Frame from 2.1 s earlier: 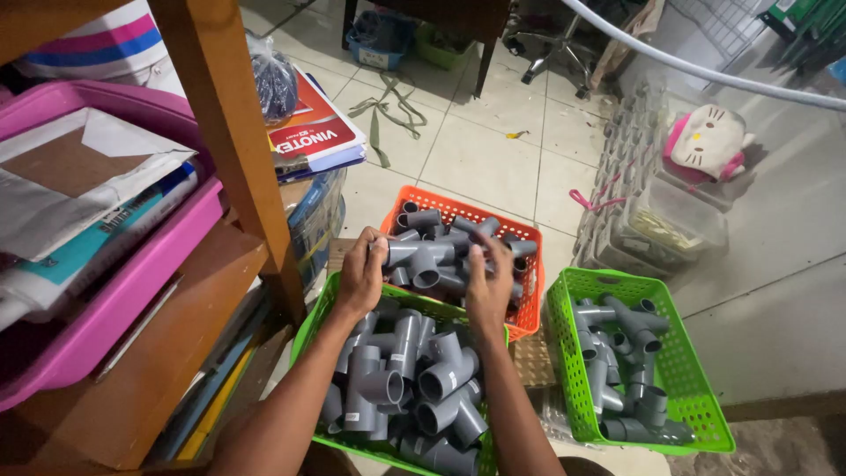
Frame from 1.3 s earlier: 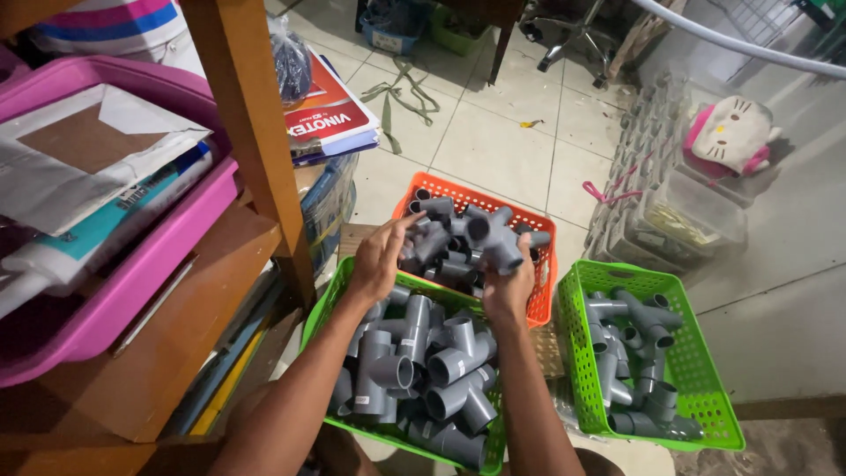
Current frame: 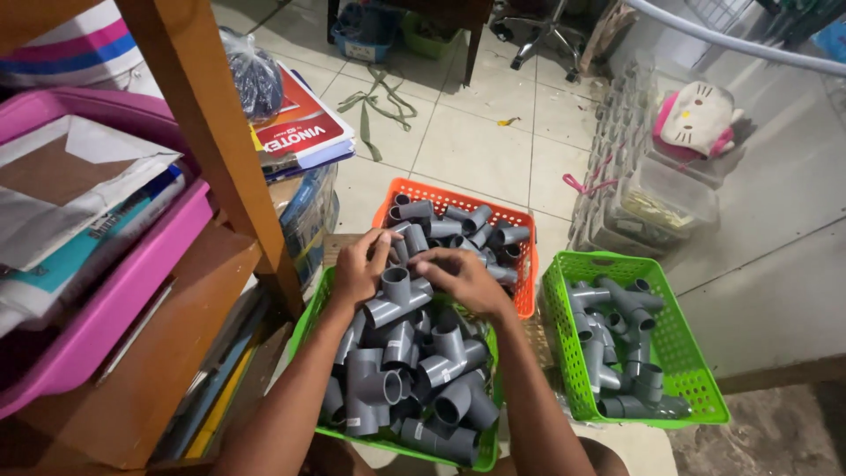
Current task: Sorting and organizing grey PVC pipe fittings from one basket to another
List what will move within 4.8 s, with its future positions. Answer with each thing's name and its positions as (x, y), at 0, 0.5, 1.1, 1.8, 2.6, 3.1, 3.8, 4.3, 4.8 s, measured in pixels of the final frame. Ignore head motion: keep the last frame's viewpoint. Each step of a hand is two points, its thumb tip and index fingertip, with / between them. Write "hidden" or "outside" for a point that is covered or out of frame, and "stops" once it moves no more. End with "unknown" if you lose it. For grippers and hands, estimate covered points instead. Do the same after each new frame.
grey PVC tee fitting: (398, 296) (378, 318) (386, 328) stops
grey PVC tee fitting: (631, 300) (631, 300) (631, 300) (632, 305) (628, 295) (536, 267) (470, 271) (496, 276) (515, 280)
left hand: (387, 236)/(402, 235) (387, 231)/(398, 229) (396, 239)/(401, 243) (398, 247)/(403, 247) (396, 245)/(403, 246) (398, 241)/(403, 248) (388, 221)/(391, 238) (464, 280)/(470, 259) (448, 243)/(450, 250)
right hand: (414, 267)/(407, 263) (405, 337)/(399, 309) (546, 356)/(537, 335) (622, 323)/(637, 293) (621, 307)/(638, 290) (534, 292)/(547, 251) (460, 296)/(468, 258) (507, 269)/(484, 258) (532, 278)/(514, 281)

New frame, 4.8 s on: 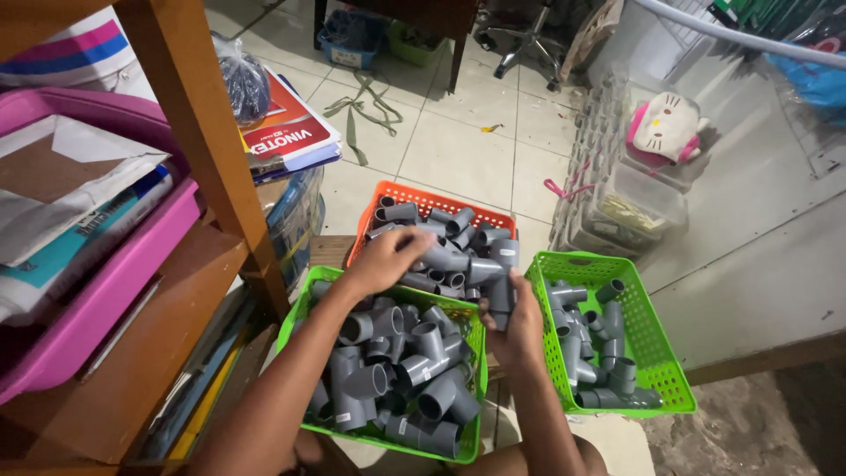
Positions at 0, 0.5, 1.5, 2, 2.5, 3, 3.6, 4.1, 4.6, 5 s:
grey PVC tee fitting: (497, 275) (504, 273) (414, 361) (398, 395) (406, 397) (408, 418) stops
grey PVC tee fitting: (612, 327) (612, 327) (612, 327) (612, 327) (612, 327) (612, 327) (617, 322) (610, 321) (642, 304) (552, 266)
left hand: (432, 239)/(434, 246) (477, 313)/(466, 295) (398, 262)/(401, 239) (400, 273)/(407, 256) (397, 252)/(404, 242) (393, 243)/(399, 238) (418, 238)/(415, 236) (411, 232)/(411, 233) (408, 228)/(408, 232) (400, 220)/(404, 226)
right hand: (513, 273)/(495, 276) (518, 272)/(505, 274) (433, 384)/(422, 344) (412, 417)/(397, 374) (413, 427)/(402, 375) (492, 394)/(506, 351) (603, 349)/(621, 324) (605, 338)/(612, 317) (637, 340)/(644, 320) (559, 277)/(552, 269)

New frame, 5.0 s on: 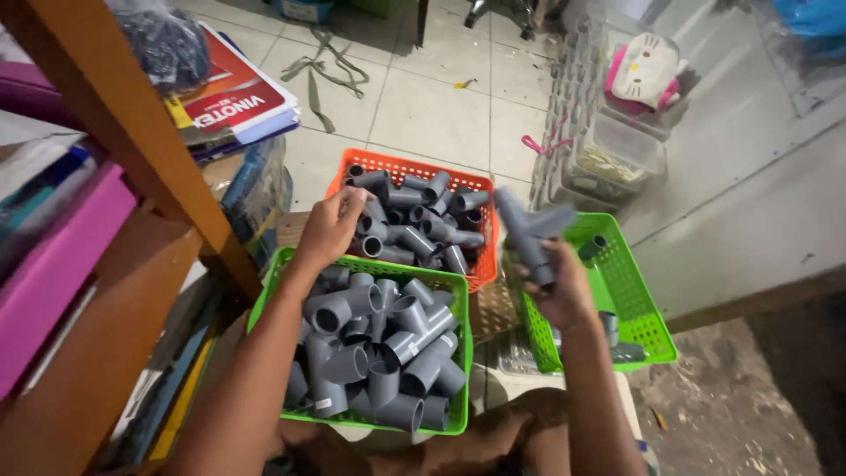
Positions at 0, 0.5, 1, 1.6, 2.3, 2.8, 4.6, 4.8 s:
grey PVC tee fitting: (529, 231) (374, 221) (373, 229) (415, 193) (430, 205) (377, 335) (383, 328) (383, 328)
left hand: (364, 194)/(370, 199) (337, 184)/(352, 203) (332, 189)/(346, 213) (344, 192)/(348, 213) (332, 177)/(346, 192) (314, 178)/(346, 190) (326, 177)/(351, 188) (326, 179)/(348, 189)
right hand: (537, 242)/(530, 234) (395, 222)/(389, 210) (439, 214)/(457, 182) (411, 202)/(423, 178) (434, 230)/(448, 210) (402, 353)/(398, 315) unknown

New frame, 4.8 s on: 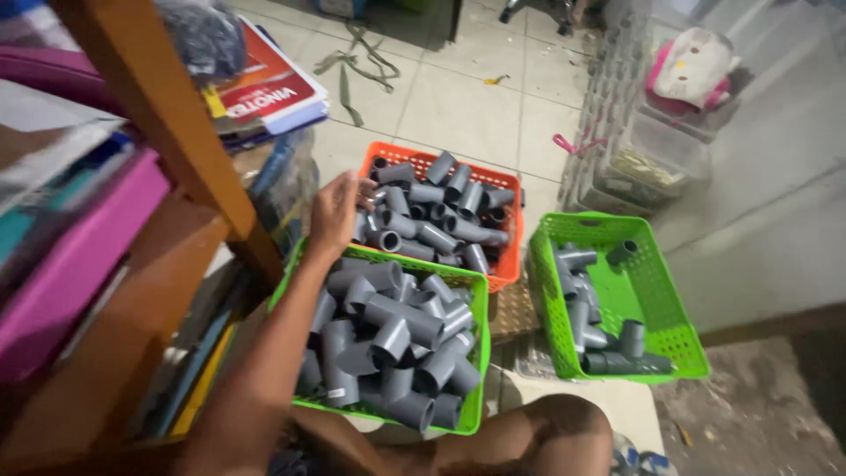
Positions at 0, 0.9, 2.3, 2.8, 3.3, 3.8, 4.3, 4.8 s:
grey PVC tee fitting: (629, 354) (626, 349) (441, 221) (417, 217) (453, 223) (481, 285) (477, 298) (480, 298)
small grey PVC fitting: hidden hidden (417, 218) (380, 186) (384, 175) hidden hidden hidden
left hand: (353, 173)/(374, 183) (362, 180)/(377, 186) (442, 251)/(443, 207) (406, 194)/(400, 190) (401, 173)/(394, 167) (386, 189)/(388, 170) (400, 192)/(401, 185) (402, 194)/(402, 187)
right hand: (503, 401)/(495, 354) (615, 351)/(618, 319) (466, 213)/(481, 179) (476, 217)/(509, 184) (478, 241)/(484, 224) (496, 315)/(512, 286) (483, 347)/(497, 297) (607, 265)/(613, 246)

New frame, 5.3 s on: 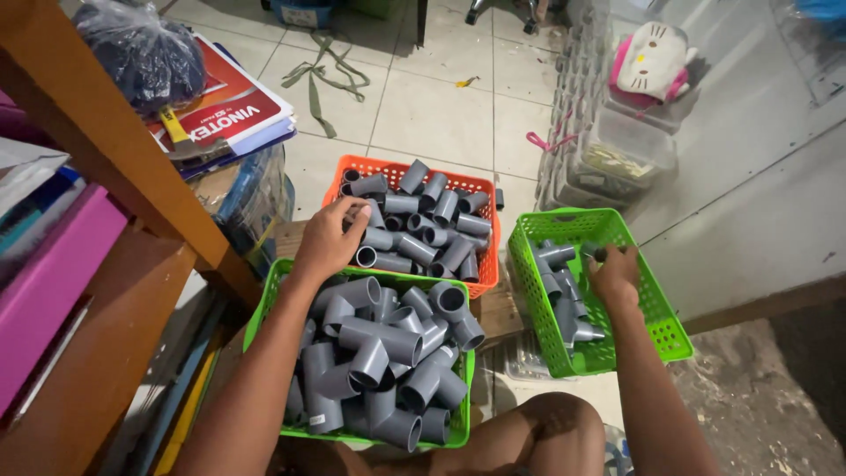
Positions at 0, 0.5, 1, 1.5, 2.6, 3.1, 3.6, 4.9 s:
short grey PVC coupling: (596, 255) (492, 201) (423, 206) (423, 206) hidden hidden hidden hidden
grey PVC tee fitting: (550, 258) (550, 258) (550, 255) (554, 261) (368, 216) (362, 213) (380, 215) (387, 217)
left hand: (369, 212)/(369, 205) (370, 209)/(369, 205) (369, 208)/(369, 204) (368, 207)/(368, 205) (372, 208)/(369, 221) (358, 203)/(360, 220) (372, 218)/(367, 225) (382, 231)/(364, 245)
right hand: (590, 261)/(599, 255) (561, 208)/(576, 175) (561, 267)/(549, 239) (568, 278)/(572, 250) (391, 240)/(390, 201) (401, 199)/(405, 167) (392, 182)/(395, 188) (412, 194)/(403, 178)

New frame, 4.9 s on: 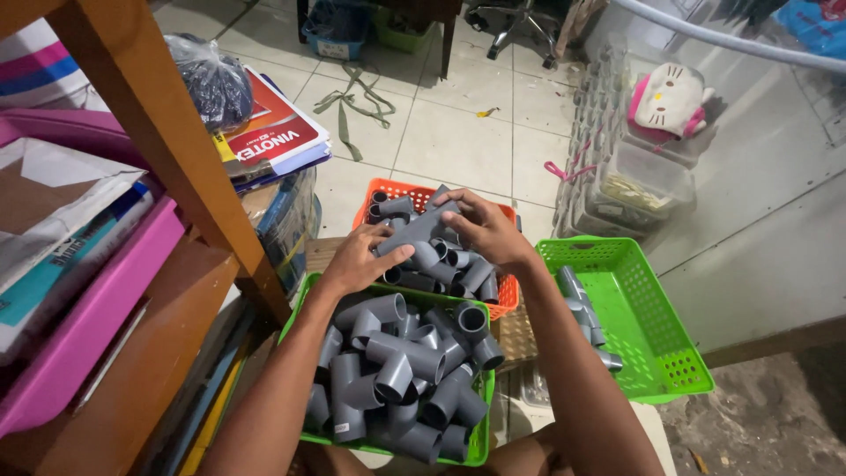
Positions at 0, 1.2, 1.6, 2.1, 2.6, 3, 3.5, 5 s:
grey PVC tee fitting: (415, 239) (423, 234) (433, 232) (470, 257) (434, 333) (435, 324) (418, 311) (418, 314)
left hand: (409, 253)/(391, 265) (406, 246)/(393, 241) (391, 227)/(391, 236) (379, 217)/(386, 224) (369, 217)/(386, 227) (373, 218)/(388, 230) (379, 216)/(389, 226) (384, 222)/(389, 227)
right hand: (439, 219)/(432, 204) (443, 219)/(443, 218) (467, 213)/(460, 218) (490, 259)/(488, 236) (445, 373)/(459, 334) (443, 362)/(450, 318) (431, 343)/(428, 303) (586, 341)/(616, 312)

